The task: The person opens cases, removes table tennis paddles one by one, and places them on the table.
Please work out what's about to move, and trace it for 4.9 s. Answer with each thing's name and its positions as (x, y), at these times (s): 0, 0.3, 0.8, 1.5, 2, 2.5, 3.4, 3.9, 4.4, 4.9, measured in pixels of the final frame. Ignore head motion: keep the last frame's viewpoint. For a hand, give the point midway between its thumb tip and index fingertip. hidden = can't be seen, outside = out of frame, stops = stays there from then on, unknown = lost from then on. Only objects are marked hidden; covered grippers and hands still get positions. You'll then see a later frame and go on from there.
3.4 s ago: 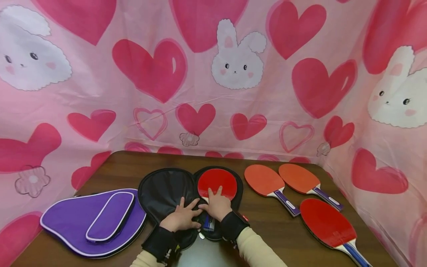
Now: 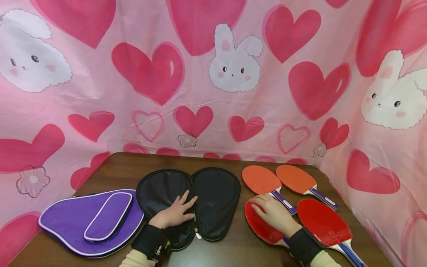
green paddle case with black lining: (189, 204) (189, 204) (190, 204) (208, 202) (213, 195) (211, 199) (209, 199) (206, 200) (205, 199) (206, 196)
left hand: (192, 210) (156, 194) (144, 193) (194, 191) (224, 218) (226, 221) (211, 234) (194, 238) (190, 233) (202, 229)
right hand: (248, 207) (226, 194) (219, 206) (216, 224) unknown

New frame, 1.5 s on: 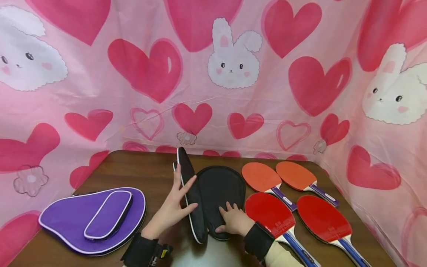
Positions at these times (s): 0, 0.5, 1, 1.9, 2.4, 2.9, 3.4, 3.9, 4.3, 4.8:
green paddle case with black lining: (207, 200) (212, 193) (211, 197) (208, 196) (206, 198) (204, 197) (206, 194) (197, 187) (184, 183) (173, 177)
left hand: (193, 189) (223, 215) (225, 218) (210, 232) (193, 235) (189, 231) (202, 227) (183, 203) (179, 201) unknown

